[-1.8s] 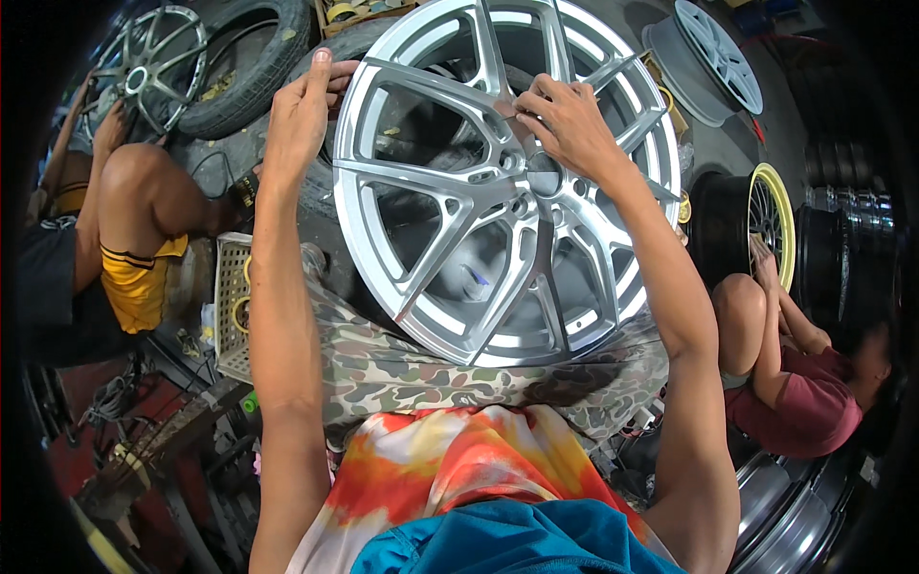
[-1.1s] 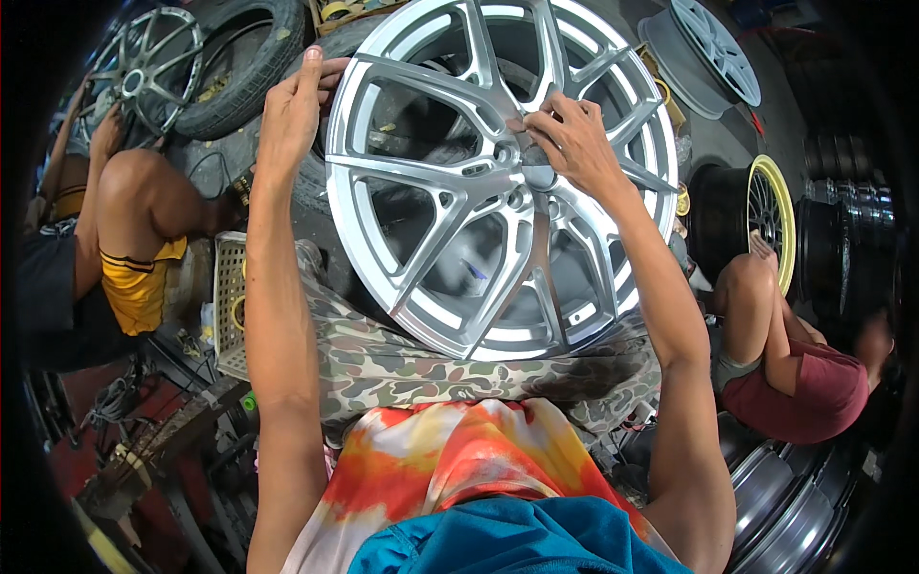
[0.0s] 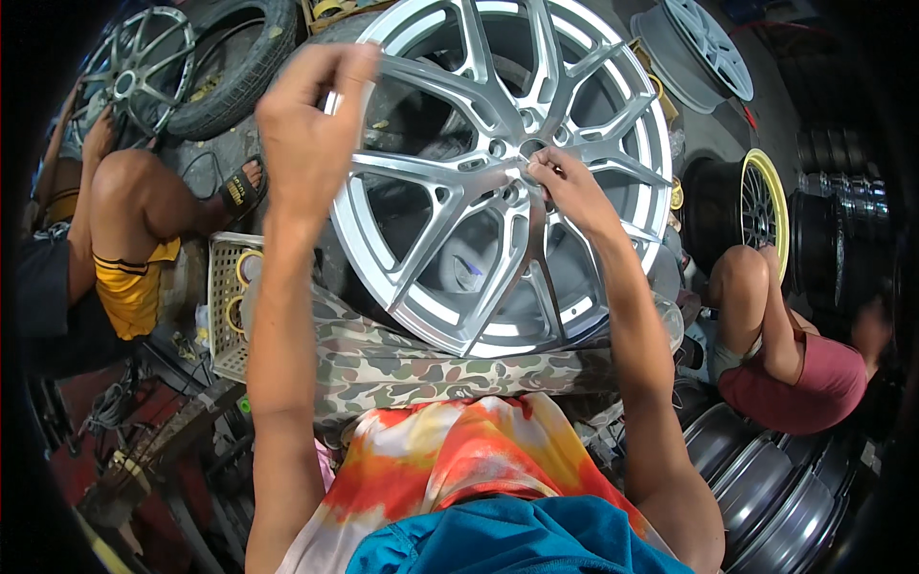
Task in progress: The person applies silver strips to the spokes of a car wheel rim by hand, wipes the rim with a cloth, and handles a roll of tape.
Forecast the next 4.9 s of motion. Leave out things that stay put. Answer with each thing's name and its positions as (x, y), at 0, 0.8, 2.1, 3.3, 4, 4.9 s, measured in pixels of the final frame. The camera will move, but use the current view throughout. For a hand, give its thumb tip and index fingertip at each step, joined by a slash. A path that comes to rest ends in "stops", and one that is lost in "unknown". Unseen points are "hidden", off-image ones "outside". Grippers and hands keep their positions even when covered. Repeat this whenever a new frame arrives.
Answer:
small thin metal blade: (526, 162) (525, 188) (509, 199) (475, 206) (394, 194) (377, 196)
left hand: (371, 58)/(373, 53) (493, 207)/(510, 198) (490, 245)/(497, 226) (453, 252)/(464, 224) (376, 243)/(377, 221) (356, 245)/(355, 223)
right hand: (525, 166)/(524, 170) (531, 203)/(532, 191) (505, 206)/(503, 180) (467, 219)/(469, 186) (391, 210)/(382, 162) (374, 210)/(361, 165)

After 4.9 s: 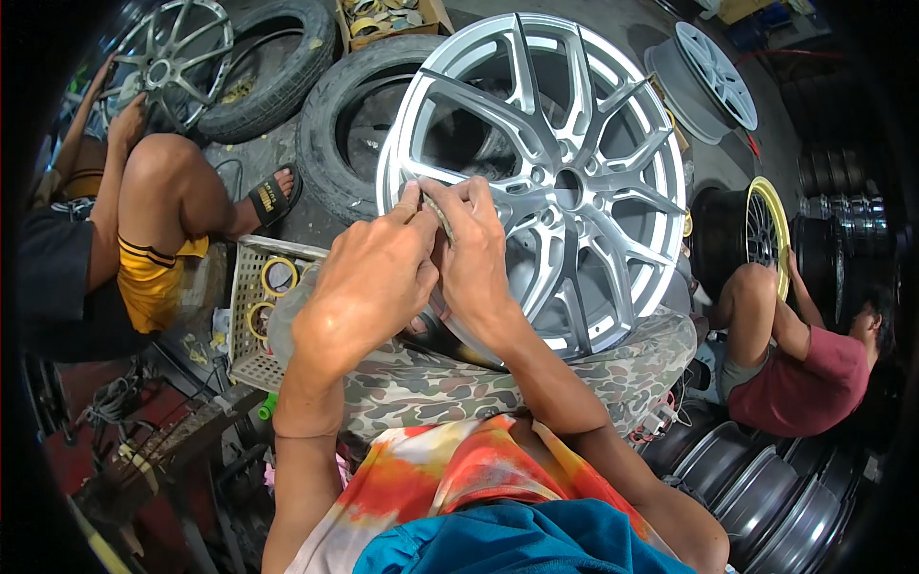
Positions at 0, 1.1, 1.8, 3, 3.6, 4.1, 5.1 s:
small thin metal blade: (435, 210) (443, 154) (408, 152) (449, 171) (508, 192) (518, 198) (505, 250)
left hand: (415, 253)/(415, 233) (344, 134)/(370, 122) (363, 146)/(384, 144) (363, 139)/(384, 131) (451, 181)/(454, 155) (462, 194)/(465, 170) (426, 111)/(407, 118)
right hand: (430, 222)/(422, 179) (464, 149)/(463, 141) (424, 141)/(420, 130) (465, 170)/(458, 158) (525, 195)/(519, 185) (528, 206)/(525, 199) (509, 256)/(511, 249)

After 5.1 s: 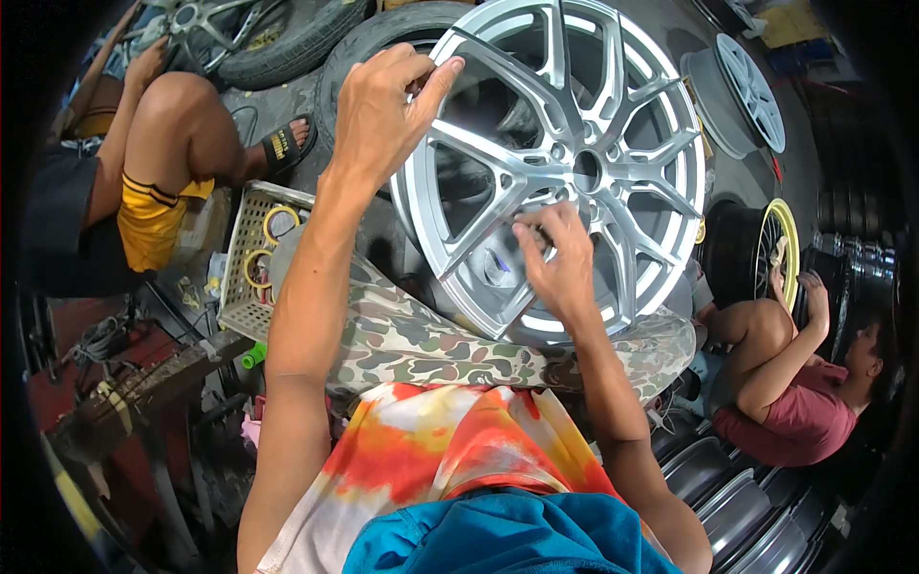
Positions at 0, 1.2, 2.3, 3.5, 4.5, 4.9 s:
small thin metal blade: (517, 221) (469, 283) hidden hidden (464, 29) (457, 31)
left hand: (456, 67)/(436, 73) (443, 55)/(426, 62) (462, 193)/(443, 216) (436, 41)/(401, 66) (406, 3)/(431, 33) (407, 4)/(432, 34)
right hand: (521, 228)/(523, 221) (480, 288)/(478, 276) (609, 246)/(609, 240) (593, 286)/(586, 294) (475, 26)/(474, 15) (469, 25)/(467, 13)

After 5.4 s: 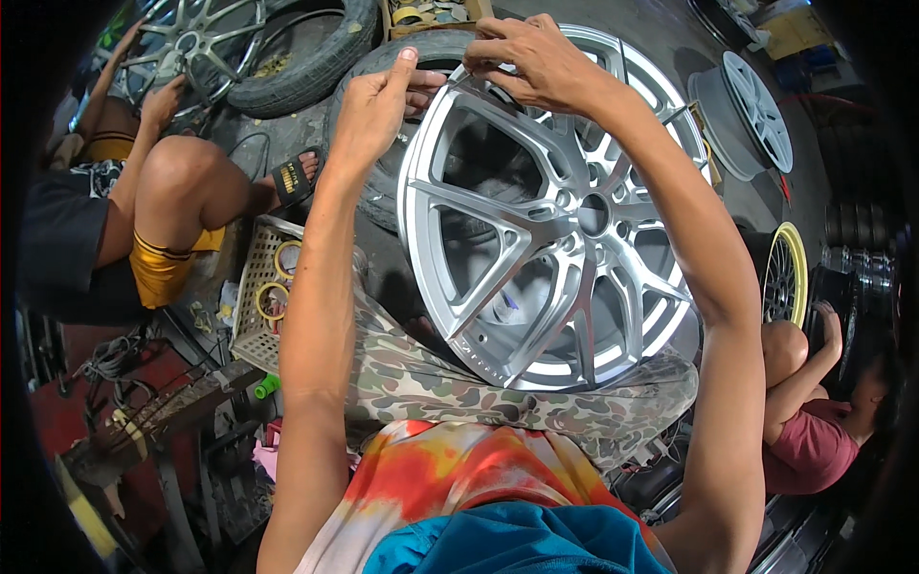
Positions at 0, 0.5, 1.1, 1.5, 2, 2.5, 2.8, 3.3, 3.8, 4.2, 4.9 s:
small thin metal blade: (462, 76) (507, 102) (532, 114) (538, 116) (570, 142) (575, 159) (582, 171) (581, 182) (583, 186) (579, 204) (579, 220)
left hand: (414, 47)/(437, 78) (410, 48)/(437, 76) (410, 47)/(435, 75) (411, 47)/(431, 73) (411, 48)/(431, 72) (408, 47)/(428, 72) (410, 47)/(428, 71) (405, 48)/(426, 71) (405, 48)/(424, 69) (404, 47)/(424, 69) (529, 124)/(519, 121)
right hand: (486, 69)/(478, 59) (528, 95)/(515, 83) (552, 114)/(539, 99) (559, 122)/(548, 106) (585, 146)/(577, 133) (587, 161)/(584, 150) (594, 176)/(588, 166) (595, 186)/(587, 176) (592, 189)/(588, 180) (585, 206)/(585, 199) (580, 226)/(575, 229)

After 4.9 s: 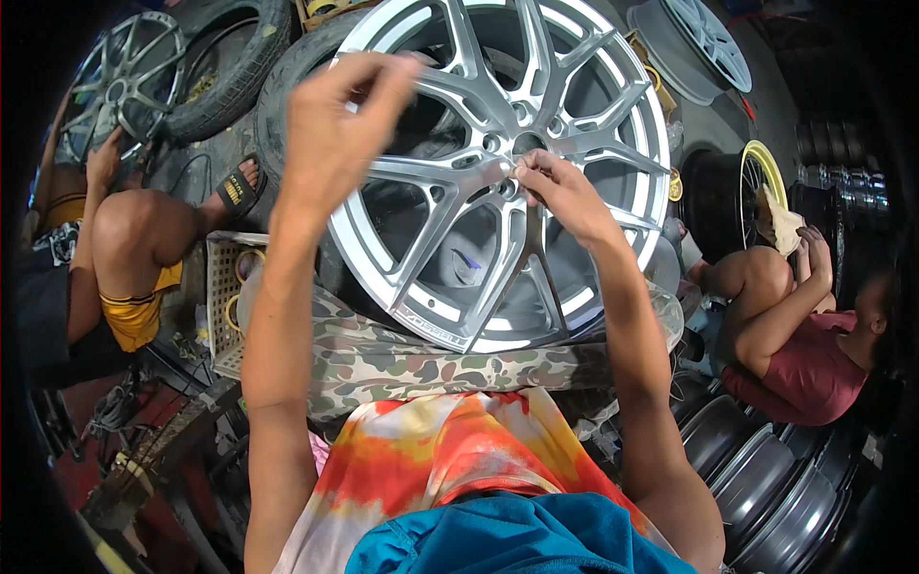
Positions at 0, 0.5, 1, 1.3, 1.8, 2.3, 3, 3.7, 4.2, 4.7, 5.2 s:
small thin metal blade: (513, 164) (520, 175) (502, 174) (500, 179) (492, 184) (492, 188) (494, 186) (461, 201) (382, 169) (496, 142) (474, 197)
left hand: (413, 74)/(410, 75) (481, 161)/(465, 174) (519, 257)/(496, 241) (513, 254)/(492, 236) (505, 252)/(485, 232) (501, 252)/(483, 232) (495, 250)/(485, 229) (445, 262)/(441, 241) (383, 247)/(370, 220) (336, 58)/(341, 72) (295, 61)/(305, 85)
right hand: (514, 170)/(510, 174) (522, 184)/(521, 182) (511, 177)/(515, 173) (501, 184)/(502, 177) (496, 187)/(498, 178) (492, 190)/(495, 181) (494, 189)/(496, 178) (451, 194)/(450, 174) (390, 175)/(389, 157) (510, 168)/(509, 155) (481, 208)/(490, 201)

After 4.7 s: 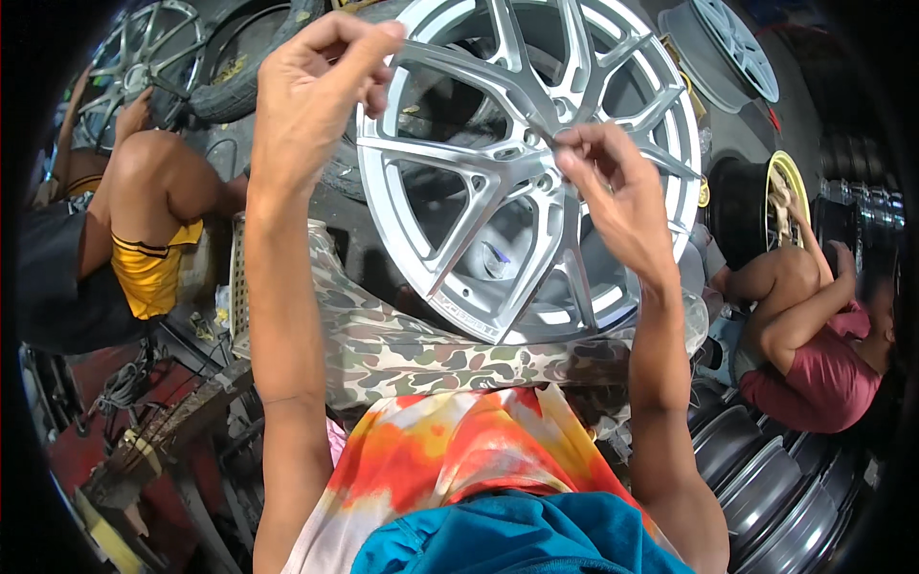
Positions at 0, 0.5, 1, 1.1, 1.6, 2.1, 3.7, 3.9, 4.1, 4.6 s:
small thin metal blade: (544, 135) (514, 189) (491, 218) (571, 158) (700, 188) (725, 306) hidden hidden hidden (722, 332)
left hand: (393, 35)/(396, 51) (344, 38)/(352, 62) (321, 39)/(333, 68) (313, 34)/(328, 66) (306, 22)/(329, 43) (220, 125)/(241, 117) (176, 381)/(192, 375) (216, 353)/(231, 355) (239, 389)/(244, 397) (322, 385)/(307, 371)
right hand: (557, 161)/(556, 148) (521, 200)/(530, 194) (513, 225)/(516, 211) (580, 171)/(579, 160) (701, 201)/(699, 199) (718, 312)/(718, 309) (639, 343)/(640, 341) (657, 361)/(656, 359) (662, 352)/(668, 345) (713, 345)/(718, 338)

